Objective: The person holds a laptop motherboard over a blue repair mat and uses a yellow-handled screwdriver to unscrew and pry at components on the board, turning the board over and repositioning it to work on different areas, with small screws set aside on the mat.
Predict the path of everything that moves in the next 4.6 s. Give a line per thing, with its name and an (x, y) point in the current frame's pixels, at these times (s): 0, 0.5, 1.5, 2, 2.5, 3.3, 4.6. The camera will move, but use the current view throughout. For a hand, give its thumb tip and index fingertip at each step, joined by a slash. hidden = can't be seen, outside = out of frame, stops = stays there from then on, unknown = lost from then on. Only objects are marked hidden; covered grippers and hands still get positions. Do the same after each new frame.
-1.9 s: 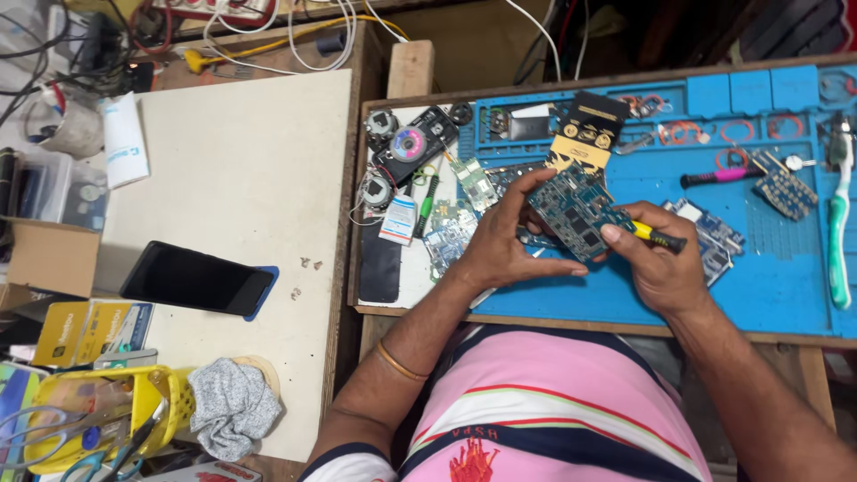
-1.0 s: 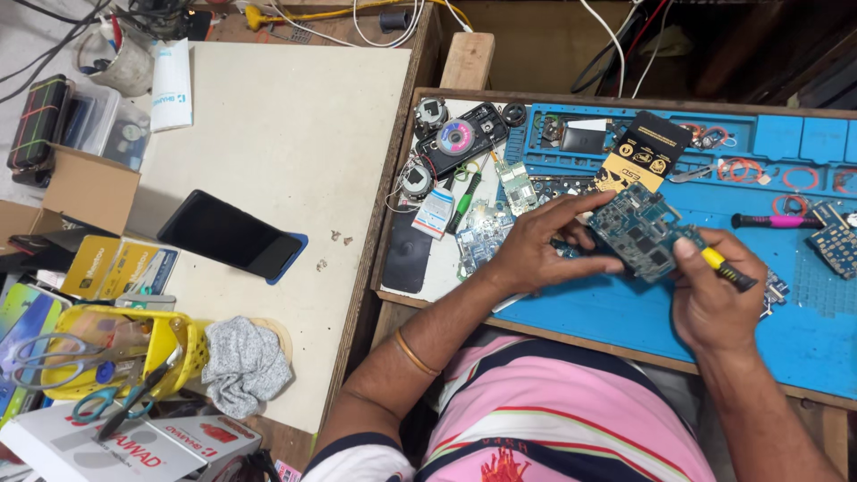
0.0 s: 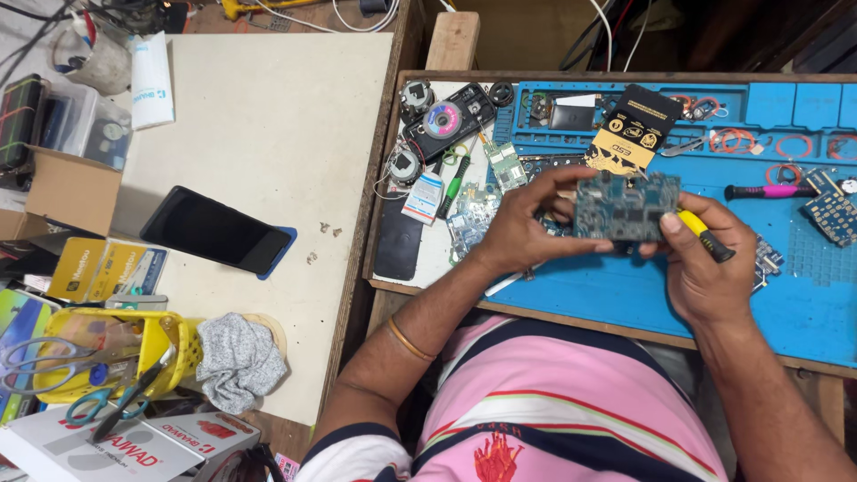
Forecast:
blue circuit board with black chips: (625, 209) (622, 179) (614, 172) (614, 171) (614, 169) (606, 155) (627, 171)
yellow and black screwdriver: (690, 221) (691, 219) (641, 245) (664, 218) (654, 226) (682, 216) (697, 204)
left hand: (601, 251)/(597, 170) (600, 225)/(585, 147) (598, 217)/(584, 146) (602, 216)/(584, 146) (600, 215)/(584, 148) (598, 200)/(571, 138) (606, 211)/(595, 126)
right hand: (667, 220)/(665, 200) (661, 213)/(664, 197) (634, 245)/(623, 221) (661, 221)/(652, 204) (655, 231)/(643, 220) (695, 209)/(672, 207) (660, 208)/(683, 186)

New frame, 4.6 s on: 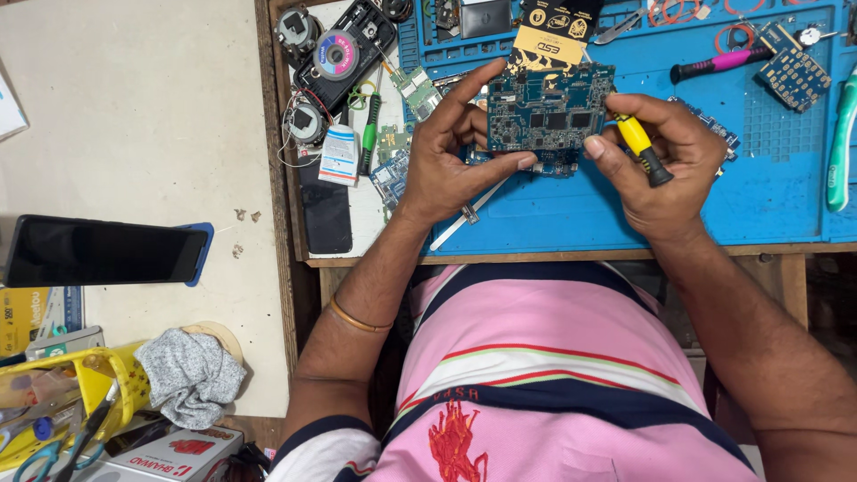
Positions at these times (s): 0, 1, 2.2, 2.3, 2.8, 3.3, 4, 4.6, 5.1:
blue circuit board with black chips: (546, 108) (530, 103) (522, 91) (518, 88) (523, 91) (522, 91) (528, 93) stops
yellow and black screwdriver: (631, 131) (599, 144) (616, 134) (617, 145) (606, 154) (619, 136) (602, 149) (596, 158) (590, 156)
left hand: (531, 162)/(496, 61) (532, 157)/(491, 71) (524, 142)/(480, 59) (523, 139)/(479, 56) (526, 145)/(485, 60) (526, 145)/(485, 63) (531, 148)/(491, 66) (530, 148)/(490, 64) (534, 153)/(496, 69)
right hand: (592, 143)/(613, 113) (590, 154)/(589, 129) (611, 135)/(605, 120) (610, 140)/(603, 129) (602, 161)/(595, 145) (616, 142)/(610, 125) (601, 156)/(595, 147) (593, 163)/(584, 152) (588, 160)/(582, 149)

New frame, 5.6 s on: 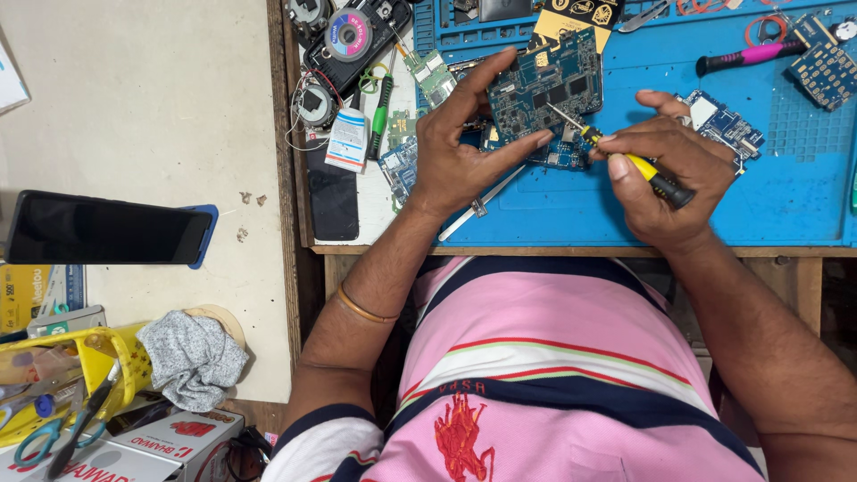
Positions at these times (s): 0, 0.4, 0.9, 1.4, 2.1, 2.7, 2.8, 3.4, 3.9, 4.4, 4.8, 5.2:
blue circuit board with black chips: (545, 86) (540, 75) (535, 76) (528, 72) (536, 67) (538, 65) (532, 62) (528, 55) (525, 51) (527, 58) (528, 66) (528, 68)
yellow and black screwdriver: (619, 153) (641, 137) (630, 141) (636, 131) (656, 108) (636, 121) (635, 123) (651, 113) (645, 115) (610, 142) (599, 142) (599, 142)
left hand: (546, 142)/(509, 55) (541, 133)/(499, 48) (537, 132)/(493, 45) (532, 128)/(486, 41) (535, 127)/(495, 39) (539, 123)/(497, 36) (535, 120)/(489, 33) (531, 113)/(485, 22) (528, 110)/(482, 16) (533, 115)/(482, 26) (532, 122)/(484, 35) (531, 123)/(485, 38)
right hand: (614, 159)/(607, 148) (637, 140)/(631, 126) (625, 144)/(618, 137) (638, 132)/(627, 120) (656, 109)/(645, 96) (633, 122)/(626, 117) (633, 123)/(626, 120) (653, 110)/(641, 97) (640, 113)/(634, 102) (597, 149)/(601, 132) (582, 150)/(584, 133) (584, 148)/(586, 132)

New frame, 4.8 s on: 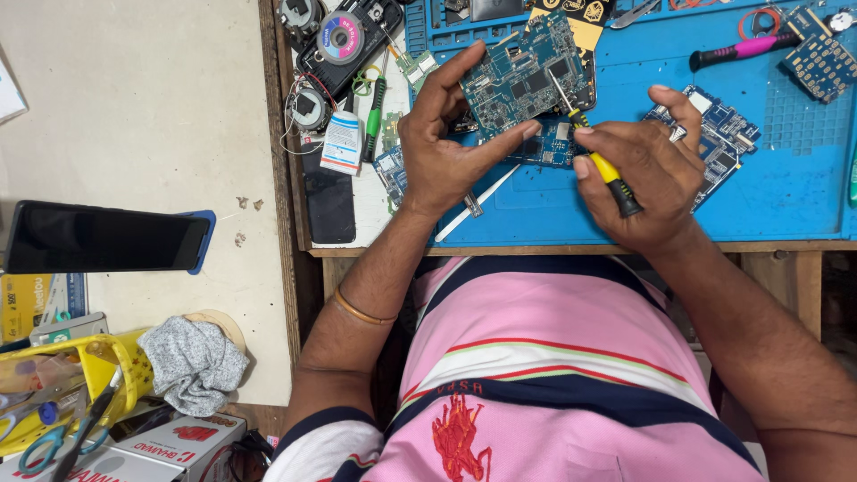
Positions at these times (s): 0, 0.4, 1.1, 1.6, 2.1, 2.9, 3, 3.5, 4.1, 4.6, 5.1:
blue circuit board with black chips: (524, 75) (524, 77) (517, 72) (516, 65) (516, 58) (528, 55) (530, 55) (528, 51) (528, 49) (534, 56) (519, 57)
yellow and black screwdriver: (595, 149) (595, 149) (595, 150) (598, 144) (601, 138) (609, 135) (608, 133) (608, 137) (614, 138) (612, 134) (604, 152)
left hand: (529, 130)/(480, 45) (528, 130)/(481, 48) (523, 126)/(479, 41) (522, 120)/(483, 38) (518, 112)/(476, 21) (531, 112)/(491, 25) (532, 114)/(492, 27) (532, 109)/(489, 24) (531, 110)/(488, 23) (536, 118)/(497, 33) (520, 115)/(475, 28)
right hand: (578, 156)/(580, 140) (581, 155)/(582, 139) (584, 156)/(582, 143) (588, 148)/(585, 138) (590, 142)/(586, 132) (596, 140)/(596, 129) (597, 141)/(597, 130) (598, 144)/(596, 133) (601, 143)/(600, 132) (602, 139)/(600, 127) (592, 159)/(592, 146)

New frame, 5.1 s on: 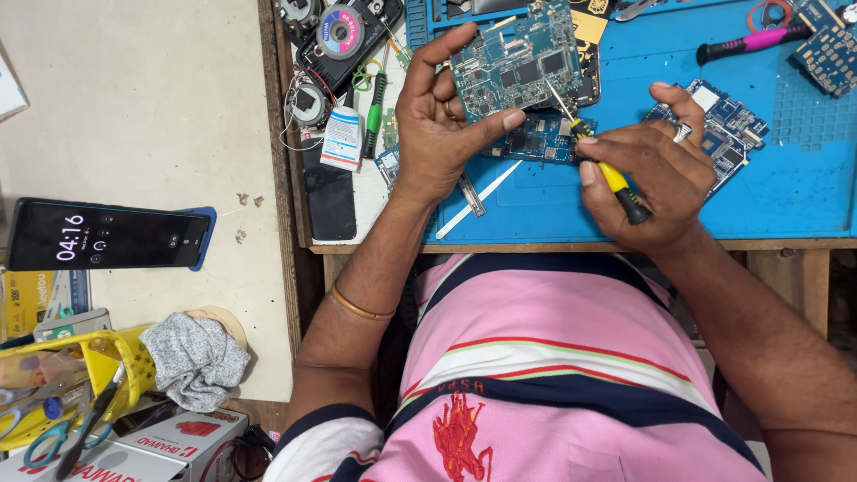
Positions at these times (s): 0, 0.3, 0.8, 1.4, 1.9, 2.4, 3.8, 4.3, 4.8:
blue circuit board with black chips: (516, 62) (514, 66) (513, 73) (511, 78) (508, 74) (509, 77) (503, 77) (510, 78) (518, 88)
yellow and black screwdriver: (599, 155) (595, 157) (597, 157) (589, 155) (600, 150) (626, 126) (630, 123) (630, 120) (617, 131)
left hand: (517, 118)/(472, 33) (513, 126)/(469, 41) (515, 126)/(471, 44) (521, 134)/(472, 59) (514, 128)/(467, 51) (513, 130)/(471, 55) (508, 128)/(463, 52) (514, 131)/(475, 64) (520, 135)/(488, 62)
right hand: (587, 162)/(587, 149) (589, 164)/(587, 154) (590, 161)/(589, 151) (579, 159)/(576, 147) (593, 155)/(592, 142) (640, 116)/(622, 116) (641, 119)/(629, 108) (636, 118)/(625, 106) (615, 130)/(609, 120)

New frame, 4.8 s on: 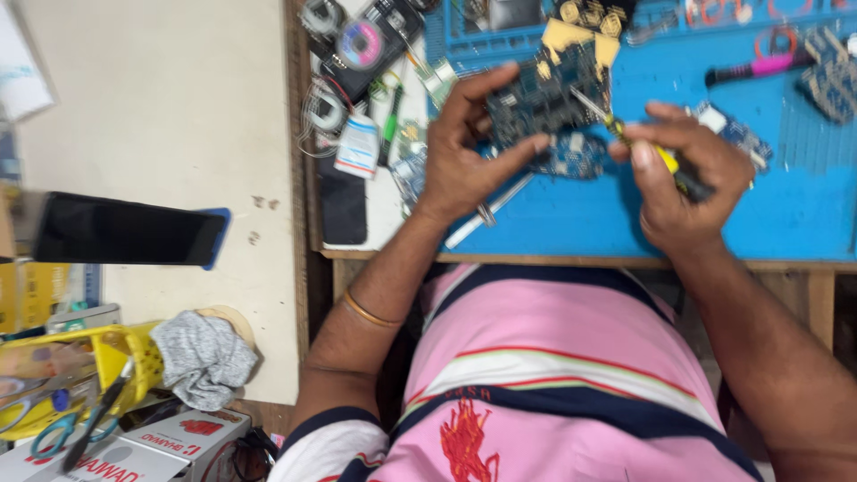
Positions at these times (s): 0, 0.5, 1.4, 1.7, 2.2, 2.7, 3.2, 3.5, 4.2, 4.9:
blue circuit board with black chips: (542, 98) (565, 122) (557, 133) (560, 128) (571, 128) (559, 128) (549, 124) (558, 127) (562, 137) (561, 143)
yellow and black screwdriver: (640, 143) (693, 97) (645, 109) (644, 108) (660, 104) (642, 106) (645, 105) (629, 114) (627, 124) (625, 129)
left hand: (541, 145)/(515, 72) (545, 167)/(536, 68) (533, 171)/(535, 75) (524, 158)/(533, 73) (533, 155)/(540, 76) (527, 147)/(531, 77) (518, 145)/(519, 73) (529, 156)/(532, 71) (507, 162)/(538, 82) (506, 163)/(550, 87)
right hand: (639, 143)/(632, 133) (652, 138)/(676, 97) (594, 185)/(627, 100) (598, 179)/(629, 99) (611, 173)/(640, 100) (593, 175)/(623, 98) (598, 174)/(626, 94) (590, 185)/(615, 98) (585, 196)/(609, 110) (575, 206)/(606, 113)

